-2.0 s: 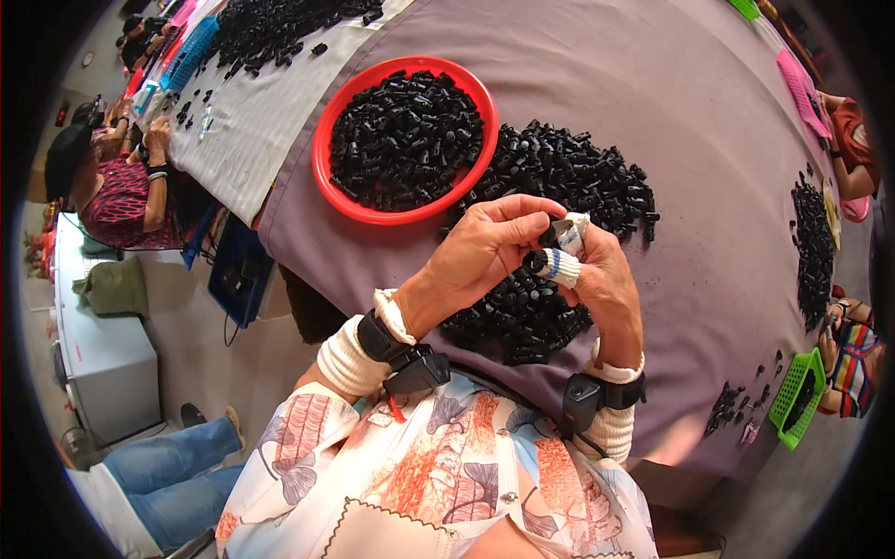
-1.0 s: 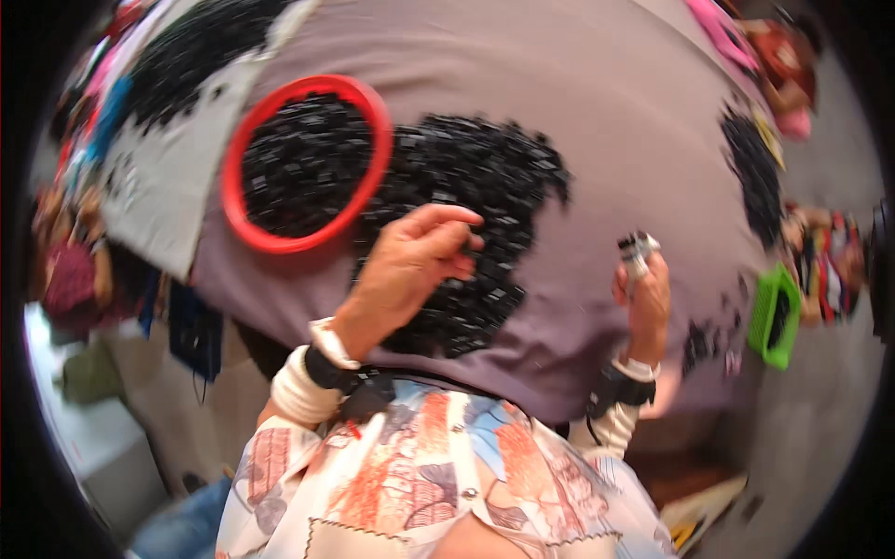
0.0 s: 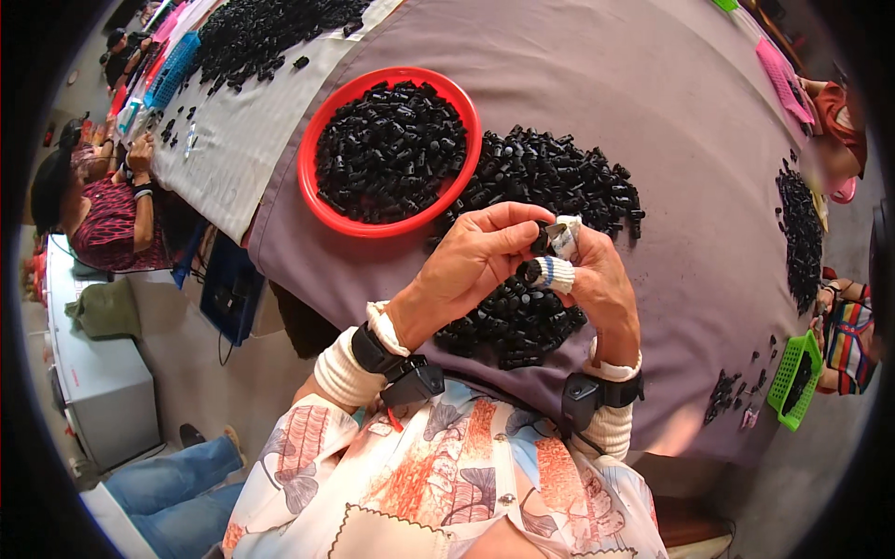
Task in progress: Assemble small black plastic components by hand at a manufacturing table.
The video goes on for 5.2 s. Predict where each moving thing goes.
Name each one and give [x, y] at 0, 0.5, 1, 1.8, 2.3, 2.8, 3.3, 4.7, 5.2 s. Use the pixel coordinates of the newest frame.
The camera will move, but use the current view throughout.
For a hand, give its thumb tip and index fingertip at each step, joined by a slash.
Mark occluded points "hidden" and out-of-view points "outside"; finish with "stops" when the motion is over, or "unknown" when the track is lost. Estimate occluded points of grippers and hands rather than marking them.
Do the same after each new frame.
small metal trimming blade: [557, 231] [553, 238] [560, 234] [694, 247] [547, 228] [544, 239] [580, 235] [611, 234] [591, 238]
small black plastic component: [540, 238] [542, 242] [546, 244] [526, 222] [528, 232] [533, 243] [463, 191] hidden hidden
left hand: [527, 221]/[547, 213] [535, 222]/[552, 220] [536, 223]/[555, 222] [515, 207]/[531, 204] [517, 214]/[539, 211] [523, 223]/[543, 222] [451, 174]/[464, 168] [521, 277]/[523, 266] [525, 258]/[528, 247]
right hand: [525, 266]/[540, 252] [528, 269]/[538, 259] [527, 269]/[549, 264] [703, 252]/[685, 253] [519, 262]/[531, 249] [519, 268]/[532, 256] [566, 256]/[565, 258] [596, 249]/[598, 257] [576, 255]/[576, 259]

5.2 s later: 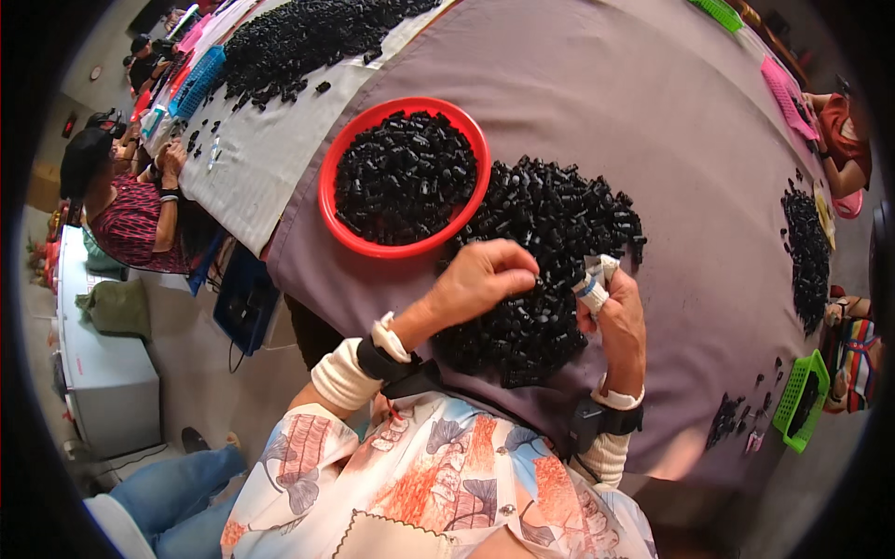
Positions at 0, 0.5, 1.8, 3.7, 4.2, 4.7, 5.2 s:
small metal trimming blade: [593, 261] [552, 255] [581, 256] [581, 286] [587, 291] [593, 289] [587, 277]
small black plastic component: hidden [531, 256] [547, 273] [549, 307] [560, 311] [537, 313] [547, 268]
left hand: [528, 279]/[532, 270] [518, 238]/[538, 236] [532, 263]/[540, 255] [538, 297]/[543, 295] [548, 311]/[554, 300] [527, 315]/[545, 292] [533, 255]/[558, 248]
right hand: [577, 277]/[578, 282] [520, 285]/[535, 273] [551, 275]/[559, 265] [555, 304]/[562, 290] [564, 309]/[567, 300] [574, 310]/[575, 311] [551, 300]/[568, 285]

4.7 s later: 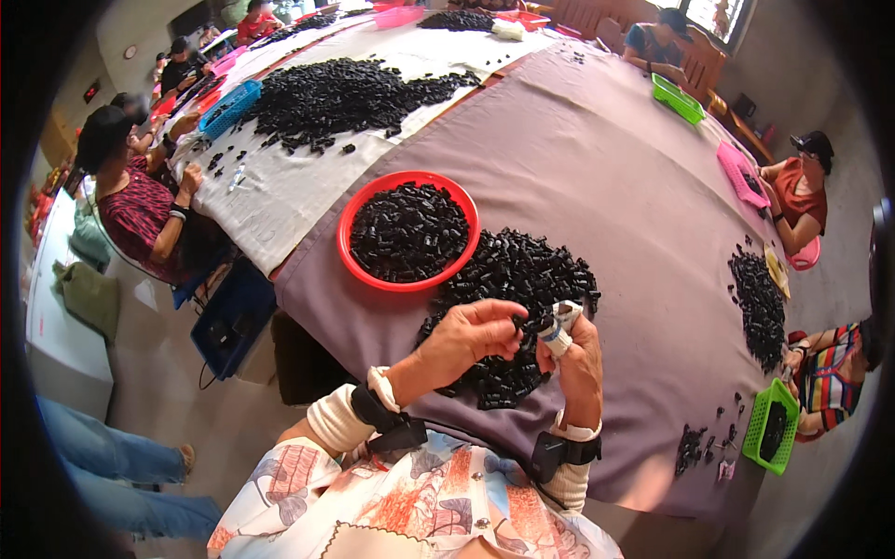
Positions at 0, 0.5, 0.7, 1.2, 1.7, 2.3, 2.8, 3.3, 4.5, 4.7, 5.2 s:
small metal trimming blade: [559, 310] [554, 307] [555, 310] [557, 311] [539, 314] [537, 319] [541, 314] [535, 316] stops
small black plastic component: [517, 326] [524, 298] [528, 299] [542, 310] [529, 315] [527, 319] [530, 315] stops
left hand: [510, 324]/[523, 312] [514, 287]/[533, 284] [517, 289]/[535, 288] [537, 298]/[551, 298] [524, 303]/[538, 301] [521, 305]/[538, 305] [524, 300]/[538, 301] stops
right hand: [545, 326]/[546, 329] [527, 323]/[540, 317] [527, 325]/[540, 319] [530, 327]/[543, 325] [517, 336]/[534, 330] [513, 341]/[528, 335] [515, 334]/[530, 331] [510, 334]/[526, 332] stops

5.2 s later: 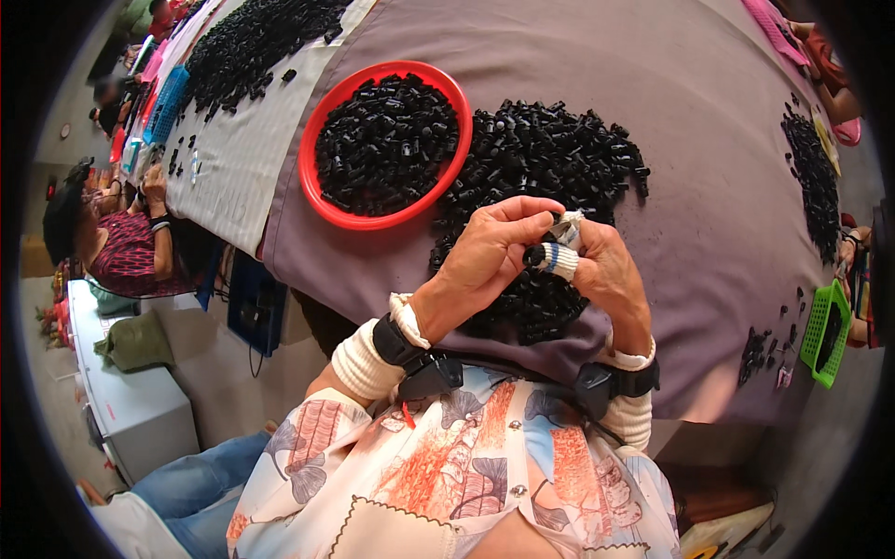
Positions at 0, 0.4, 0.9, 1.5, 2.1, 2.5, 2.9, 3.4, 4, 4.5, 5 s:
small metal trimming blade: [561, 228] [573, 207] [577, 205] [564, 207] [561, 212] [561, 210] [569, 215] [621, 215] [619, 217] [621, 227] [615, 206]
small black plastic component: [552, 228] [539, 208] [560, 214] [548, 216] [548, 219] [548, 215] hidden hidden hidden hidden hidden
left hand: [541, 213]/[555, 206] [524, 197]/[546, 187] [544, 203]/[560, 198] [539, 200]/[558, 192] [538, 202]/[556, 195] [538, 199]/[556, 193] [490, 149]/[500, 139] [521, 223]/[522, 212] [549, 274]/[555, 249] [557, 306]/[575, 293] [556, 219]/[561, 209]
right hand: [536, 258]/[551, 251] [537, 241]/[553, 233] [542, 234]/[558, 226] [546, 245]/[551, 227] [536, 244]/[553, 234] [536, 241]/[551, 230] [545, 245]/[556, 236] [603, 232]/[608, 235] [599, 240]/[599, 234] [602, 250]/[603, 246] [589, 230]/[595, 225]

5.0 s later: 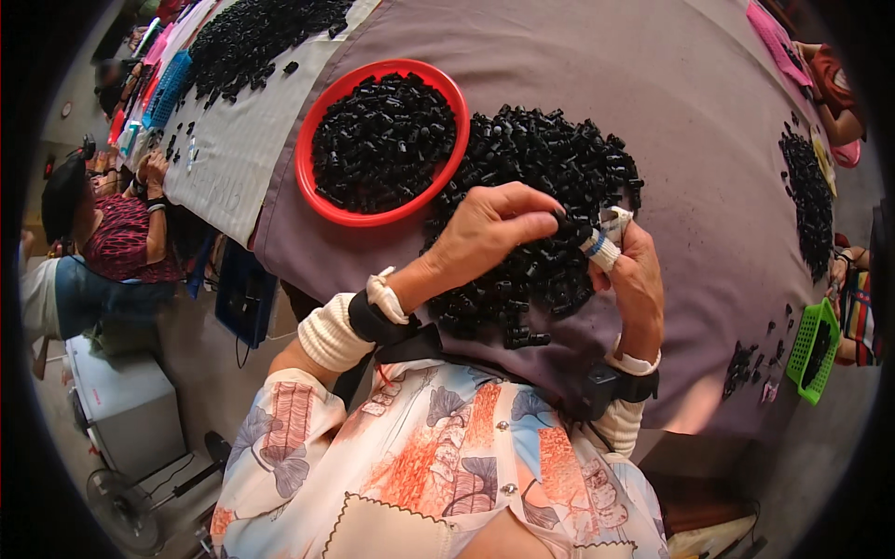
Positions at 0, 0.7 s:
small metal trimming blade: [608, 215] [587, 187]
small black plastic component: [562, 222] [538, 192]
left hand: [548, 225]/[555, 216] [518, 176]/[542, 176]
right hand: [581, 238]/[587, 233] [557, 217]/[563, 201]

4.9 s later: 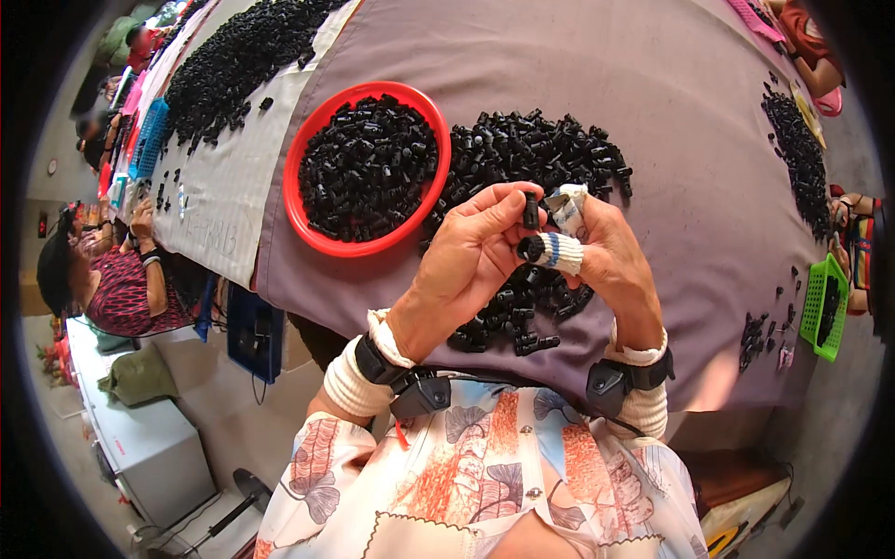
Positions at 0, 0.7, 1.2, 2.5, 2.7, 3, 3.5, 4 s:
small metal trimming blade: [555, 203] [575, 198] [573, 198] [550, 214] stops
small black plastic component: [530, 211] [545, 208] [543, 210] [540, 226] stops
left hand: [503, 194]/[532, 189] [527, 193]/[543, 188] [523, 190]/[543, 183] [528, 202]/[546, 202] stops
right hand: [532, 244]/[546, 226] [541, 235]/[550, 211] [542, 228]/[548, 210] [533, 250]/[548, 246] [532, 251]/[548, 247] [526, 254]/[544, 248] stops

